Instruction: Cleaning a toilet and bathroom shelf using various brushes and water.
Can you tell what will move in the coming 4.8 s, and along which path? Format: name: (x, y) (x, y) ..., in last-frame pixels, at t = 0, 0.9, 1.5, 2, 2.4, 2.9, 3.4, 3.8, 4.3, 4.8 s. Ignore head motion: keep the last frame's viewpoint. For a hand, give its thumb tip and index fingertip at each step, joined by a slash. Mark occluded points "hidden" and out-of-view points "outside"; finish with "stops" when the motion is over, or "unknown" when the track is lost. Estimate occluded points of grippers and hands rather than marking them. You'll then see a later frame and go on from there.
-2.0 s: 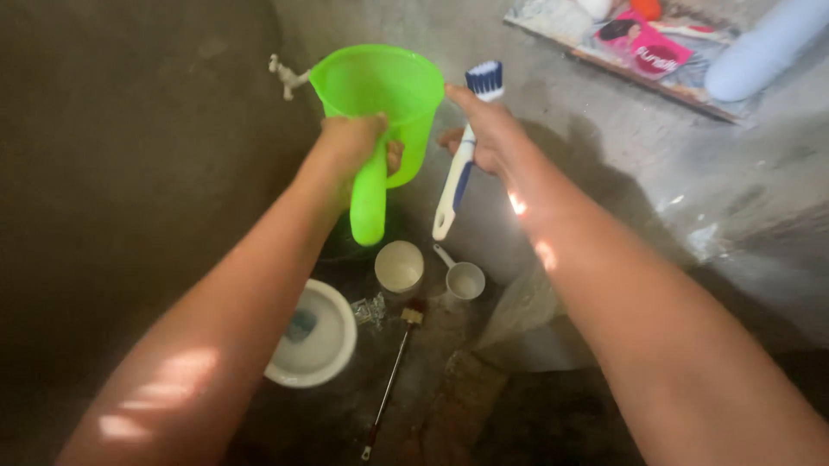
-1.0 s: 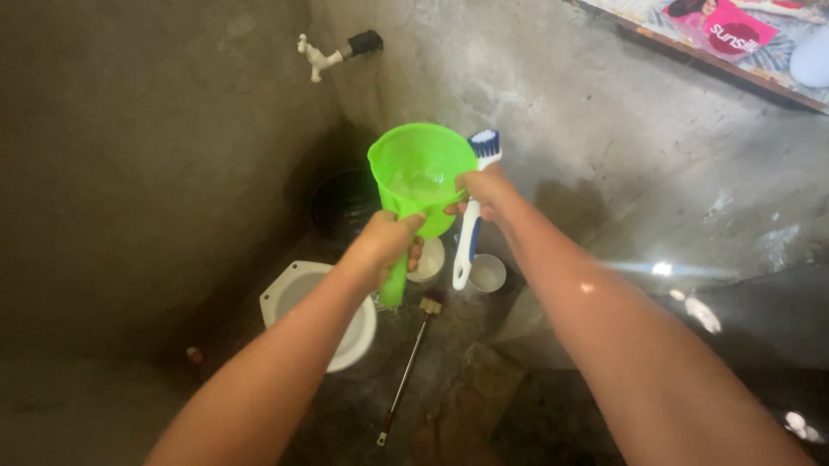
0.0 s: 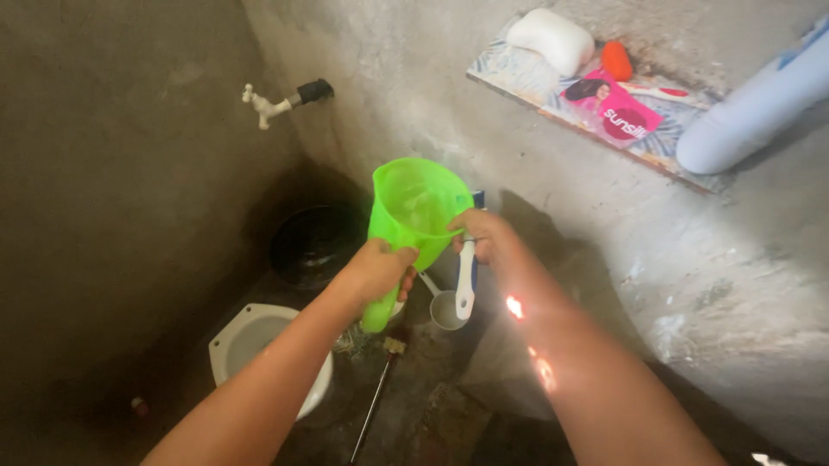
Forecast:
green plastic water dipper: (417, 223) (509, 135) (481, 108) (374, 214) (297, 285) (218, 348) (199, 367) (181, 374) (174, 377) (172, 377)
white and blue scrub brush: (469, 256) (511, 232) (545, 212) (432, 221) (355, 272) (278, 321) (251, 341) (228, 346) (223, 346) (220, 347)
white cleaner bottle with blue cap: (764, 104) outside (776, 32) (333, 102) (120, 275) outside outside (171, 456) (188, 452) (182, 457)
left hand: (415, 251)/(413, 272) outside outside (359, 89)/(314, 40) (167, 261)/(101, 239) (45, 452)/outside (143, 464)/outside (184, 445)/(149, 460) (200, 438)/(171, 458) (194, 447)/(188, 460)
right hand: (448, 221)/(452, 220) (555, 153)/(555, 146) (543, 139)/(531, 129) (413, 195)/(413, 189) (327, 255)/(317, 241) (247, 315)/(238, 309) (222, 337)/(221, 333) (200, 345)/(197, 344) (193, 345)/(196, 343) (192, 346)/(196, 343)

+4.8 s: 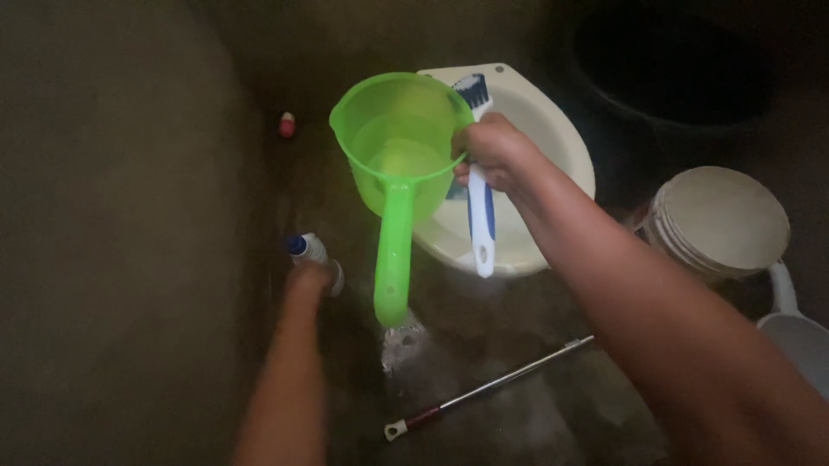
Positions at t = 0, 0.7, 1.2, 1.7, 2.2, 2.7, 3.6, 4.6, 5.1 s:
green plastic water dipper: (402, 162) (489, 142) (644, 139) (827, 140) (825, 147) outside outside outside outside
white and blue scrub brush: (478, 176) (572, 176) (714, 229) outside outside outside outside outside outside
small dark and white sachet wrapper: (535, 240) (535, 240) (535, 240) (535, 240) (535, 240) (519, 236) (572, 167) outside outside
left hand: (328, 261)/(313, 267) (473, 142)/(490, 168) (653, 158)/(605, 139) (607, 222)/(597, 211) (581, 241)/(567, 233) (551, 263)/(540, 238) (589, 197)/(574, 185) outside outside
right hand: (456, 143)/(457, 146) (550, 132)/(550, 132) (717, 130)/(690, 154) outside outside outside outside outside outside

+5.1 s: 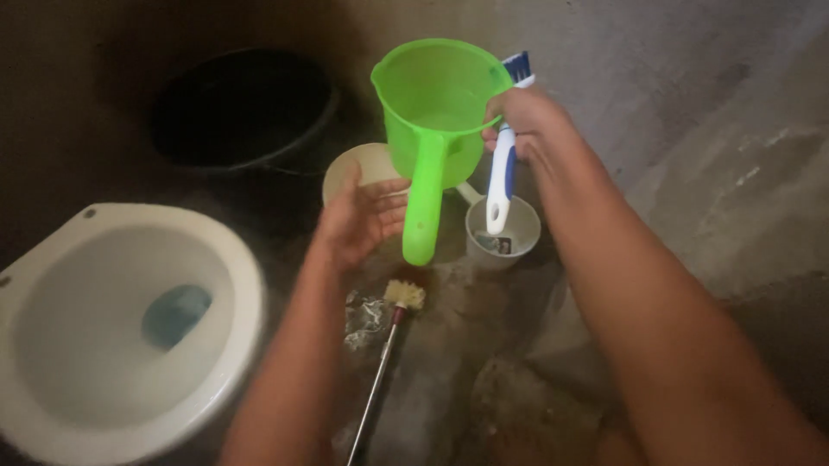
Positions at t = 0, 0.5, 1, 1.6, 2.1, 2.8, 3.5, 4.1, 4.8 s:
green plastic water dipper: (438, 123) (344, 154) (290, 189) (280, 188) (252, 201) (227, 213) outside hidden hidden
white and blue scrub brush: (506, 142) (420, 170) (400, 181) (439, 217) (428, 241) (379, 263) (446, 121) hidden hidden
small cream plastic bucket: (363, 179) (363, 179) (363, 179) (363, 179) (355, 211) (321, 247) (303, 209) hidden hidden
left hand: (360, 165)/(408, 183) (354, 176)/(365, 194) (309, 218)/(315, 233) (304, 217)/(310, 234) (280, 226)/(286, 244) (259, 238)/(266, 251) (285, 47)/(283, 90) unknown
right hand: (489, 110)/(491, 105) (394, 137)/(392, 131) (383, 118)/(378, 130) (414, 190)/(427, 186) (413, 219)/(422, 212) (362, 229)/(365, 230) (426, 45)/(421, 62) unknown

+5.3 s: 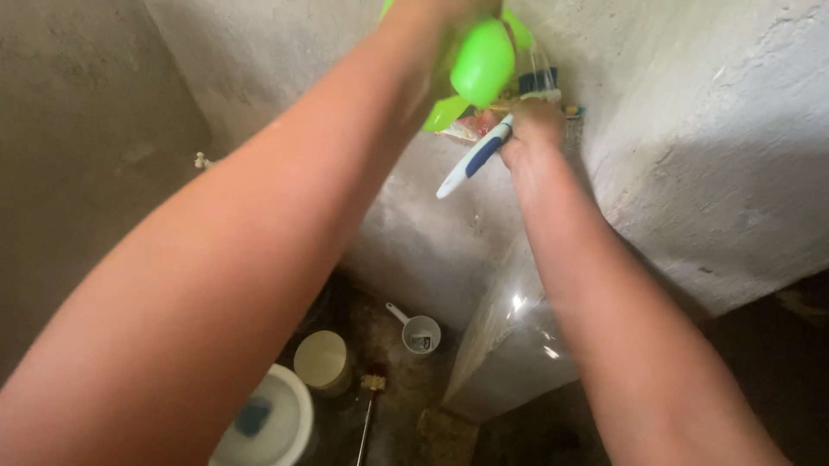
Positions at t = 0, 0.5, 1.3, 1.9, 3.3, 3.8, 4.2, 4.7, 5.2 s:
green plastic water dipper: (466, 58) (413, 89) (283, 166) (231, 253) (313, 272) (343, 292) (356, 324) (359, 330) (346, 323)
white and blue scrub brush: (500, 133) (465, 164) (384, 240) (317, 294) (305, 325) (295, 378) (314, 412) (319, 388) (292, 397)
left hand: (449, 65)/(462, 71) (410, 93)/(414, 94) (292, 164)/(291, 159) (257, 271)/(260, 277) (306, 334)/(304, 336) (299, 381)/(289, 384) (320, 417)/(308, 419) (330, 390)/(320, 385) (303, 296)/(325, 303)
right hand: (512, 100)/(510, 92) (453, 117)/(455, 108) (369, 194)/(364, 201) (320, 242)/(313, 255) (338, 278)/(337, 274) (364, 300)/(359, 294) (373, 330)/(370, 322) (373, 337)/(371, 327) (364, 329)/(359, 315)

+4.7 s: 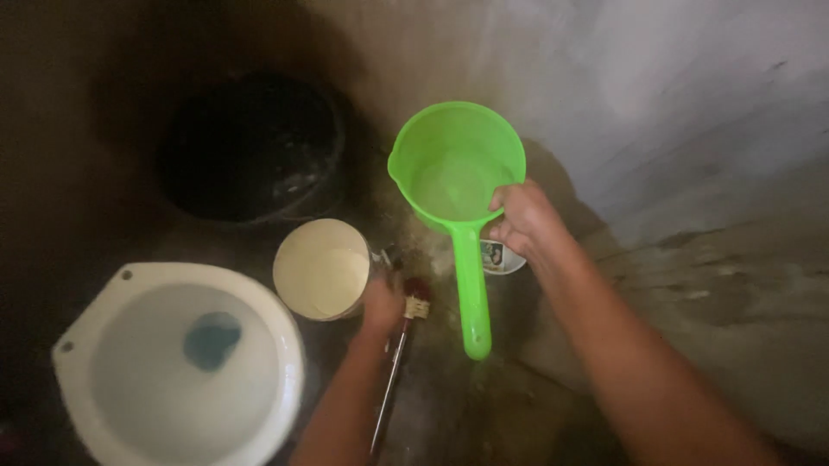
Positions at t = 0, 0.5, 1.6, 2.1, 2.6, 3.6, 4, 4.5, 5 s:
green plastic water dipper: (459, 188) (463, 164) hidden hidden hidden hidden hidden hidden hidden
white and blue scrub brush: (387, 274) (354, 364) stops
left hand: (404, 280)/(387, 271) (346, 75)/(402, 115) unknown
right hand: (489, 200)/(481, 181) (509, 180)/(484, 148) unknown

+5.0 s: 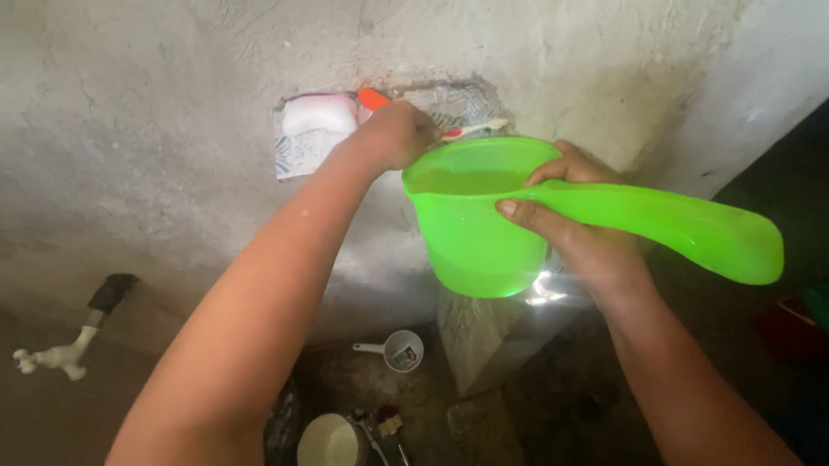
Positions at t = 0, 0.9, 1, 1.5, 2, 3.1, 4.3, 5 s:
green plastic water dipper: (487, 215) (501, 208) (504, 197) (472, 130) (485, 206) (496, 217) (503, 75) (504, 225)
red and white toothbrush: (453, 132) (450, 109) (426, 82) (426, 102) (425, 123) (423, 108) hidden (400, 106)
left hand: (425, 130)/(425, 119) (424, 109)/(422, 113) (406, 102)/(408, 97) (366, 124)/(388, 111) (394, 123)/(408, 115) (410, 124)/(425, 114) (435, 123)/(436, 113) (397, 135)/(406, 124)
right hand: (503, 202)/(526, 195) (520, 194)/(547, 185) (529, 182)/(550, 171) (509, 77)/(511, 82) (504, 208)/(526, 193) (513, 198)/(534, 182) outside (510, 207)/(535, 193)

